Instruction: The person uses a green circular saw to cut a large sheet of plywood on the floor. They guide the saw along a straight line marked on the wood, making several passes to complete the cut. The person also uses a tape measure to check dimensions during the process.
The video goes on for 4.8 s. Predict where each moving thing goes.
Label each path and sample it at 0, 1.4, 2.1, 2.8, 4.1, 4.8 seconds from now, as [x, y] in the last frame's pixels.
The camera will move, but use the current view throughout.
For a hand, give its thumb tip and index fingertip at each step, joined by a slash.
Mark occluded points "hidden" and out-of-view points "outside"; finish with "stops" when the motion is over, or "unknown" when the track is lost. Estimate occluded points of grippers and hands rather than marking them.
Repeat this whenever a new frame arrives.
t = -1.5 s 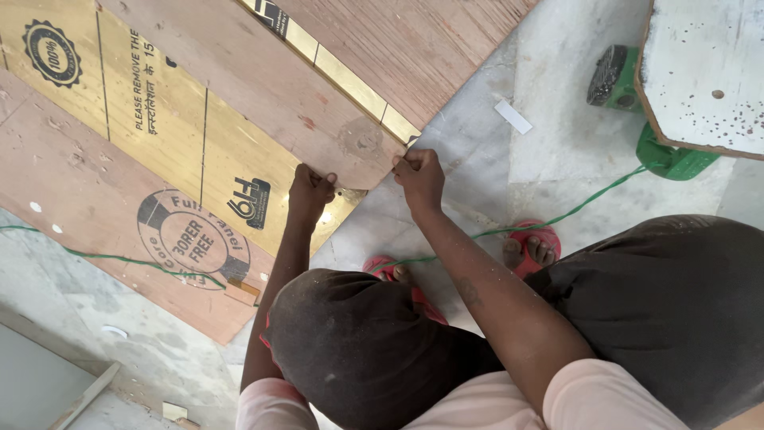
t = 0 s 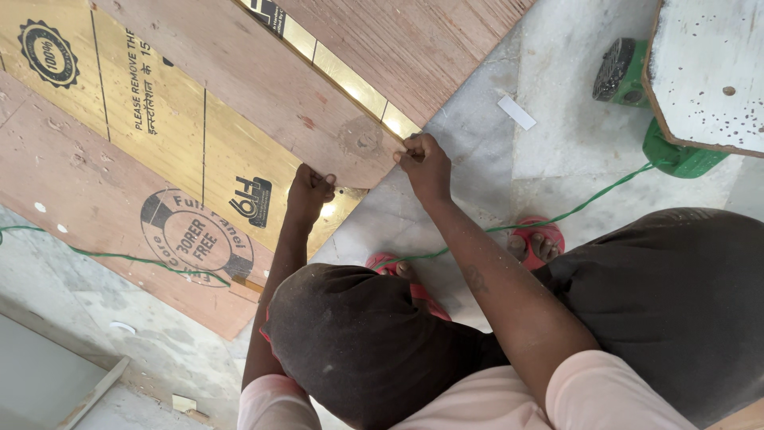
green circular saw with white base plate: [698, 86] [698, 86] [710, 60] [654, 16] [655, 35] [540, 92]
left hand: [332, 176]/[324, 176] [338, 148]/[321, 104] [299, 135]/[308, 121] outside [621, 16]/[605, 10] outside/[568, 5]
right hand: [396, 156]/[406, 147] [548, 98]/[558, 96] outside outside [729, 122]/[706, 124] [667, 172]/[642, 174]

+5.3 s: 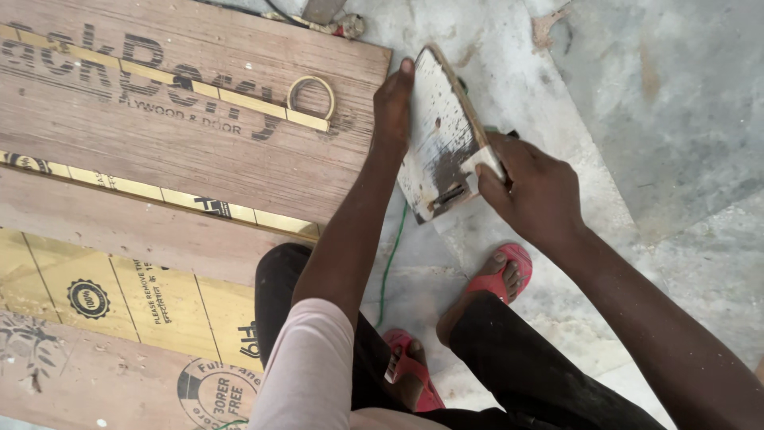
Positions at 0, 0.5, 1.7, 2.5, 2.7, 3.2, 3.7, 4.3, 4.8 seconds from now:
green circular saw with white base plate: [449, 137] [441, 147] [417, 173] [416, 173] [414, 174] stops
left hand: [408, 63]/[423, 81] [422, 100]/[411, 82] [404, 133]/[395, 111] [408, 127]/[400, 107] [408, 131]/[396, 109] [404, 123]/[394, 101] [398, 122]/[389, 103] stops
right hand: [478, 171]/[489, 132] [485, 188]/[481, 159] [576, 110]/[559, 94] [533, 98]/[515, 75] [587, 104]/[570, 86] [529, 116]/[525, 95] [510, 130]/[508, 102] [519, 111]/[515, 87] [424, 191]/[428, 175]

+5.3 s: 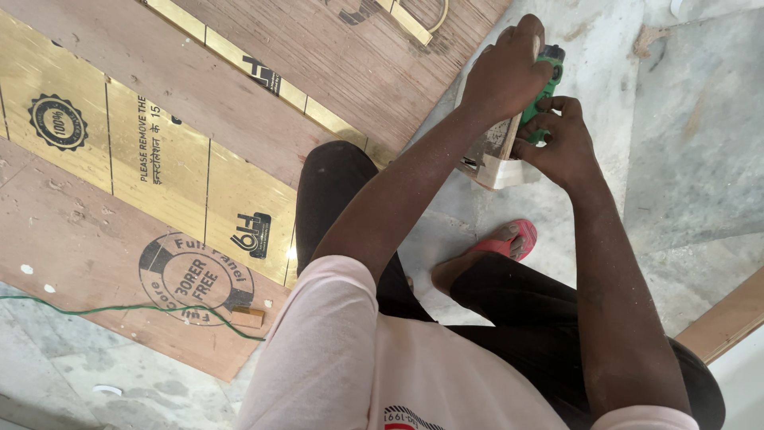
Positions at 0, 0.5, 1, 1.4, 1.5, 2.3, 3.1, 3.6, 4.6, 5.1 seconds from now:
left hand: [542, 67]/[536, 37] [542, 70]/[537, 36] [542, 66]/[535, 38] [538, 68]/[537, 45] [538, 68]/[536, 45] [549, 67]/[539, 36] [545, 71]/[536, 32] [526, 117]/[480, 63] [530, 114]/[483, 53] [520, 115]/[478, 54]
right hand: [515, 148]/[525, 136] [521, 147]/[524, 135] [543, 140]/[536, 128] [565, 147]/[557, 149] [564, 137]/[554, 147] [520, 106]/[558, 85] [508, 110]/[553, 81] [529, 134]/[552, 112] [535, 156]/[541, 127] [533, 158]/[541, 135]

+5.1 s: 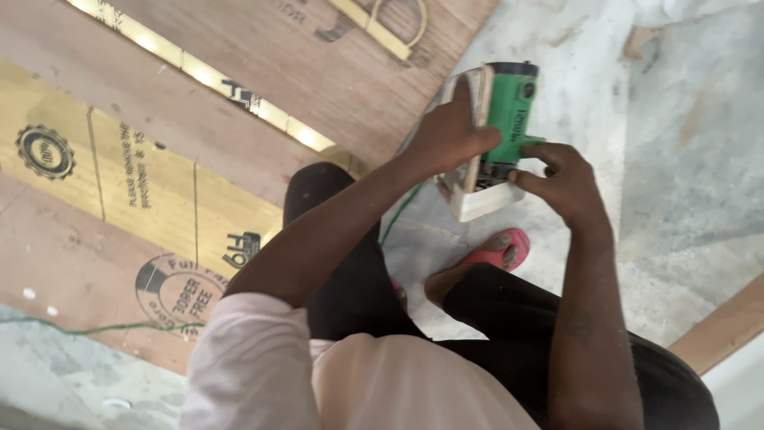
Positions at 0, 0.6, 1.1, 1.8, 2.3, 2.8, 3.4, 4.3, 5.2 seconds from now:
green circular saw with white base plate: [499, 129] [499, 131] [497, 131] [502, 134] [484, 134] [488, 127] [484, 128] [490, 135] [492, 135]
left hand: [495, 138]/[452, 74] [492, 140]/[463, 71] [490, 140]/[461, 71] [501, 140]/[469, 71] [489, 126]/[475, 92] [469, 116]/[471, 111] [471, 116]/[469, 113] [487, 126]/[488, 113] [483, 123]/[483, 99]
right hand: [513, 178]/[523, 153] [513, 179]/[525, 150] [511, 181]/[524, 152] [523, 177]/[531, 154] [507, 177]/[496, 175] [505, 173]/[498, 174] [510, 158]/[495, 170] [504, 172]/[499, 171] [530, 177]/[525, 174]

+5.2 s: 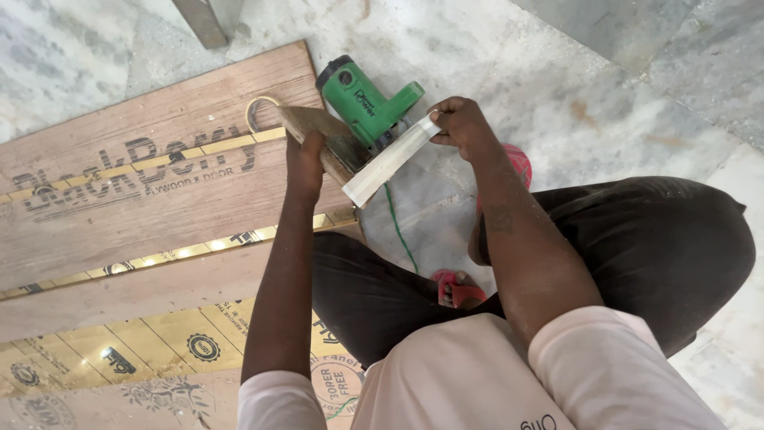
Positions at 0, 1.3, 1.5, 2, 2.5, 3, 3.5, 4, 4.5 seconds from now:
left hand: [317, 135]/[315, 118] [320, 131]/[302, 117] [321, 130]/[301, 118] [338, 129]/[327, 112] [341, 119]/[298, 111] [339, 124]/[295, 111] [334, 133]/[294, 117] [332, 137]/[293, 119] [329, 139]/[291, 119]
right hand: [432, 113]/[430, 114] [442, 106]/[445, 105] [439, 107]/[440, 105] [378, 116]/[388, 106] [381, 139]/[381, 121] [387, 132]/[378, 114] [384, 137]/[373, 120] [390, 138]/[390, 124] [387, 138]/[393, 130]

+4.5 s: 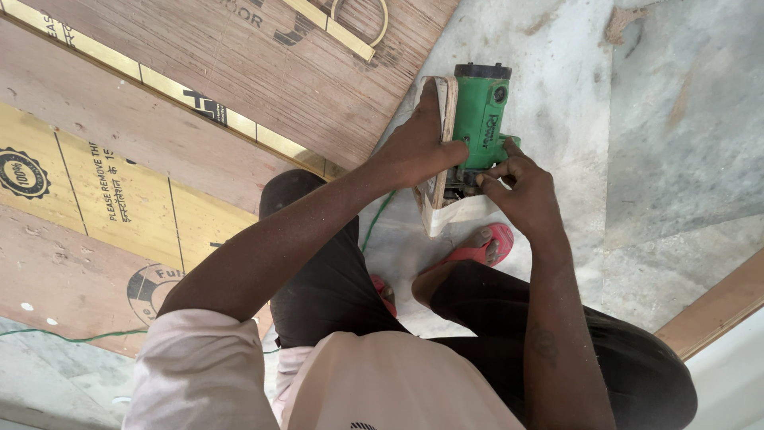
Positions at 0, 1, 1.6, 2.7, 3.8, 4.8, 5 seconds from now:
green circular saw with white base plate: [466, 137] [465, 135] [466, 131] [467, 131] [463, 131] [448, 135] [444, 138]
left hand: [459, 154]/[421, 80] [467, 148]/[424, 79] [471, 146]/[425, 79] [468, 146]/[422, 79] [463, 146]/[421, 80] [392, 210]/[379, 175] [416, 209]/[402, 181]

